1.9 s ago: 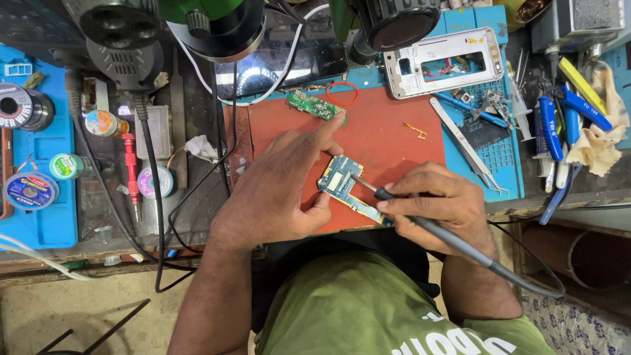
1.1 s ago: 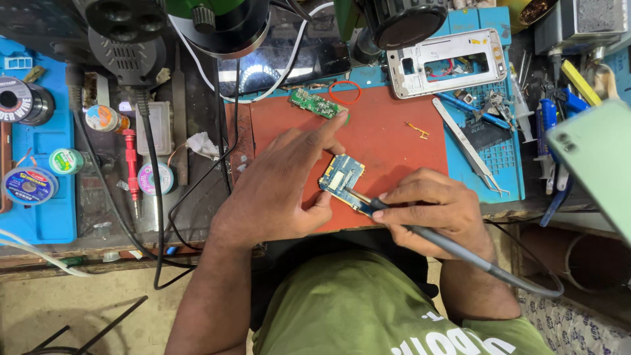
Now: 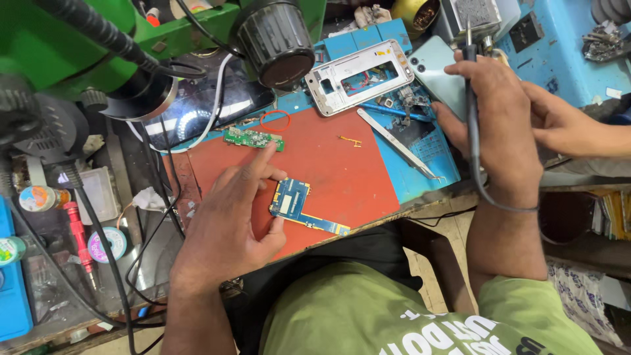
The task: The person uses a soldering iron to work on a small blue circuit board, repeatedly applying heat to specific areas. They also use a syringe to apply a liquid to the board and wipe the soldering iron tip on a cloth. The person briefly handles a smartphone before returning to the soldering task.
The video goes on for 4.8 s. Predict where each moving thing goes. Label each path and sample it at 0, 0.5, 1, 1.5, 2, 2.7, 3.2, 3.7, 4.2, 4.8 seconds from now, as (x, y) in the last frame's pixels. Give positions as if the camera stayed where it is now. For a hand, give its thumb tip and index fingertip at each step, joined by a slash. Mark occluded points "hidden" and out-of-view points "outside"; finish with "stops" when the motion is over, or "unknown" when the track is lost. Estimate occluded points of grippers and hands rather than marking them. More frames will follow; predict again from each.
grey soldering iron: (472, 106) (474, 107) (576, 108) (415, 121) (418, 134) (387, 236) (378, 238) (377, 238) (376, 236) (378, 229)
mint green smartphone: (451, 84) (455, 85) (498, 55) (373, 44) (367, 69) (375, 76) stops
right hand: (437, 106)/(454, 73) (450, 111)/(459, 67) (526, 69)/(576, 53) (402, 94)/(398, 84) (374, 116)/(382, 88) (345, 225)/(352, 213) (336, 223)/(335, 206) (334, 224)/(333, 208) (334, 222)/(334, 207) (337, 217)/(338, 200)

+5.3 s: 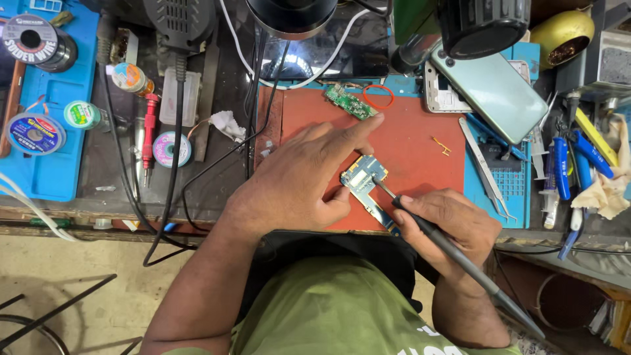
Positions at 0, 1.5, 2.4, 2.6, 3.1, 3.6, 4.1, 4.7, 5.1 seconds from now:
grey soldering iron: (437, 237) (434, 246) (427, 248) (448, 250) (441, 248) (435, 248) stops
blue L-shaped circuit board: (366, 184) (365, 183) (365, 182) (367, 181) (370, 168) stops
left hand: (347, 192)/(379, 111) (345, 190)/(378, 112) (346, 190)/(377, 112) (344, 189)/(374, 107) (364, 203)/(371, 104) stops
right hand: (399, 213)/(408, 196) (390, 219)/(400, 202) (390, 225)/(398, 209) (405, 222)/(415, 206) (406, 216)/(412, 203) (399, 214)/(407, 202) stops

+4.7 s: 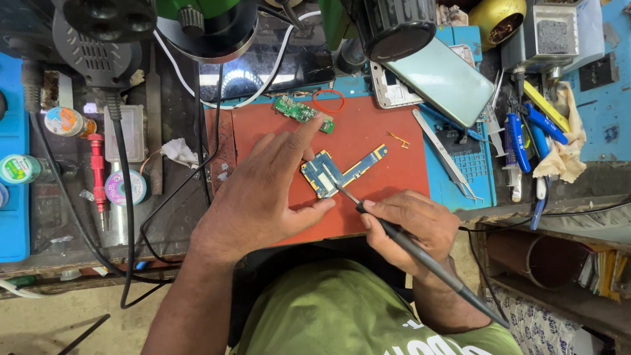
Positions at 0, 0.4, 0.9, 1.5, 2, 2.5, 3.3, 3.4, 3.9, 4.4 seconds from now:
grey soldering iron: (404, 242) (405, 241) (405, 240) (400, 240) (401, 238) (400, 236) (402, 234) (397, 236) (397, 234) (398, 231)
right hand: (368, 214)/(372, 200) (366, 213)/(371, 199) (364, 213)/(369, 199) (362, 211)/(367, 198) (361, 209)/(366, 194) (359, 212)/(365, 195) (360, 211)/(365, 195) (360, 210)/(365, 194) (358, 210)/(364, 192) (356, 208)/(361, 191)

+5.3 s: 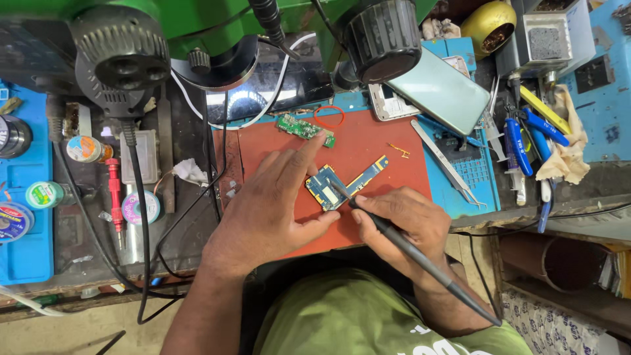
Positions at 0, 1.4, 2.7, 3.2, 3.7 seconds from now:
grey soldering iron: (396, 239) (390, 242) (392, 246) (382, 238) (382, 236)
right hand: (357, 217)/(361, 198) (353, 219)/(358, 203) (348, 218)/(350, 200) (345, 217)/(349, 196) (344, 215)/(346, 193)

